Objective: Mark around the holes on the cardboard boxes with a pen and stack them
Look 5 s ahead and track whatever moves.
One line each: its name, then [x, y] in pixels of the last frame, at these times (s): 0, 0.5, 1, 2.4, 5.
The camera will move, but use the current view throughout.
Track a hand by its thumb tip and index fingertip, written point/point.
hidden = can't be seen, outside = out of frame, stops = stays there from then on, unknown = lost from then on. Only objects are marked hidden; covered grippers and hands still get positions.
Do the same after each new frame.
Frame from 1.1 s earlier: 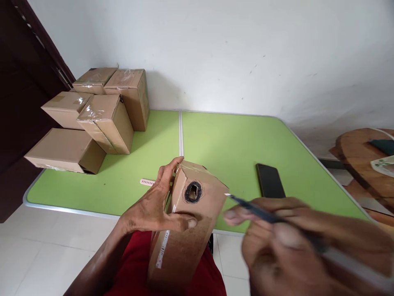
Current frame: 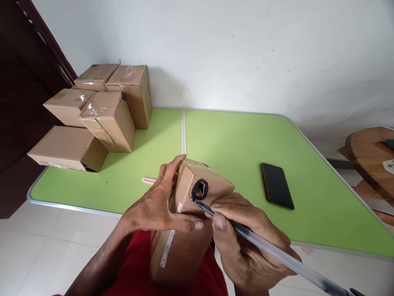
long cardboard box with round hole: [188, 222] [187, 223] hidden [174, 219] hidden
black and clear pen: [271, 249] [291, 251] [283, 247] [293, 143] [247, 186]
black smartphone: [277, 186] [277, 186] [277, 186] hidden [185, 228]
left hand: [203, 230]/[183, 154] [197, 209]/[181, 157] unknown
right hand: [211, 211]/[210, 210] [225, 209]/[224, 212] [227, 205]/[229, 200] [254, 156]/[253, 171] [230, 218]/[163, 193]

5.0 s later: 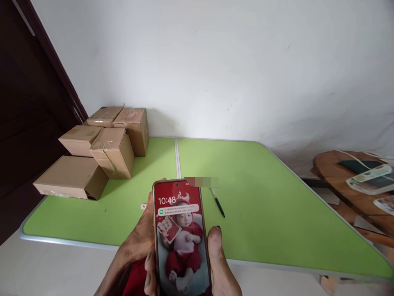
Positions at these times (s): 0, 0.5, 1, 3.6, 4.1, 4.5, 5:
long cardboard box with round hole: hidden hidden hidden [79, 222] [59, 208] [56, 206] [61, 206]
black smartphone: [182, 240] [195, 247] [197, 234] hidden hidden hidden hidden
right hand: [213, 226]/[163, 212] [219, 237]/[192, 235] [219, 223]/[183, 213] [84, 234]/[102, 208] [77, 222]/[77, 198] [79, 223]/[74, 198] [134, 136]/[133, 141]

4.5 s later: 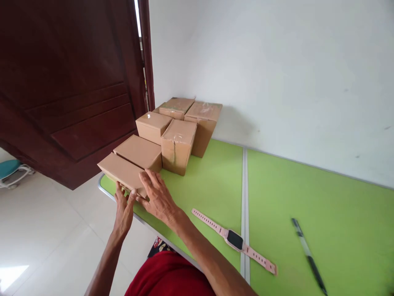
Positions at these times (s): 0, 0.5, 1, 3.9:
taped cardboard box with torn corner: [178, 146] [178, 146] [180, 139] [284, 236]
left hand: [133, 188]/[117, 179] [196, 159]/[157, 142] [190, 156]/[158, 142] unknown
right hand: [137, 196]/[138, 173] [206, 131]/[199, 136] [192, 142]/[192, 140] [307, 291]/outside

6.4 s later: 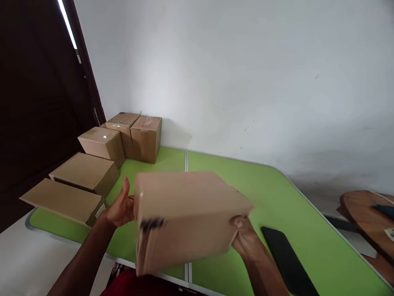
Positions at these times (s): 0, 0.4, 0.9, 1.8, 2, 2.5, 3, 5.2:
taped cardboard box with torn corner: [188, 220] [190, 204] [165, 239] [174, 259] [178, 268] [182, 271] [190, 269] [184, 266]
black and clear pen: hidden hidden [225, 222] [225, 222] [225, 222] [225, 222] [225, 222] [256, 263]
left hand: [126, 176]/[161, 188] [142, 224]/[150, 175] [153, 228]/[150, 180] [185, 244]/[169, 204] [187, 250]/[173, 208] [187, 261]/[179, 204] [196, 270]/[182, 200] [189, 240]/[177, 195]

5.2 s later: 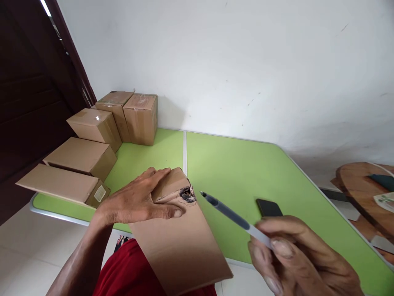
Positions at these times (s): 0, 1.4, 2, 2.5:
taped cardboard box with torn corner: [180, 234] [175, 227] stops
black and clear pen: [249, 229] [292, 274] [267, 264] [273, 264]
right hand: [274, 231]/[267, 233] [233, 227]/[210, 211] [205, 214]/[202, 215] [208, 218]/[204, 216]

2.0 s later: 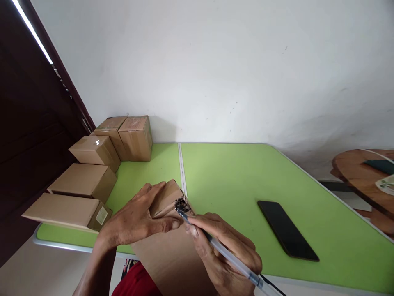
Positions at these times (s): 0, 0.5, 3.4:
taped cardboard box with torn corner: [171, 243] [173, 243] [150, 237]
black and clear pen: [225, 251] [234, 251] hidden
black smartphone: [287, 230] [287, 230] [184, 256]
left hand: [181, 223]/[164, 184] [178, 218]/[163, 183] [170, 222]/[171, 186]
right hand: [194, 222]/[188, 221] [198, 225]/[193, 224] [201, 263]/[167, 245]

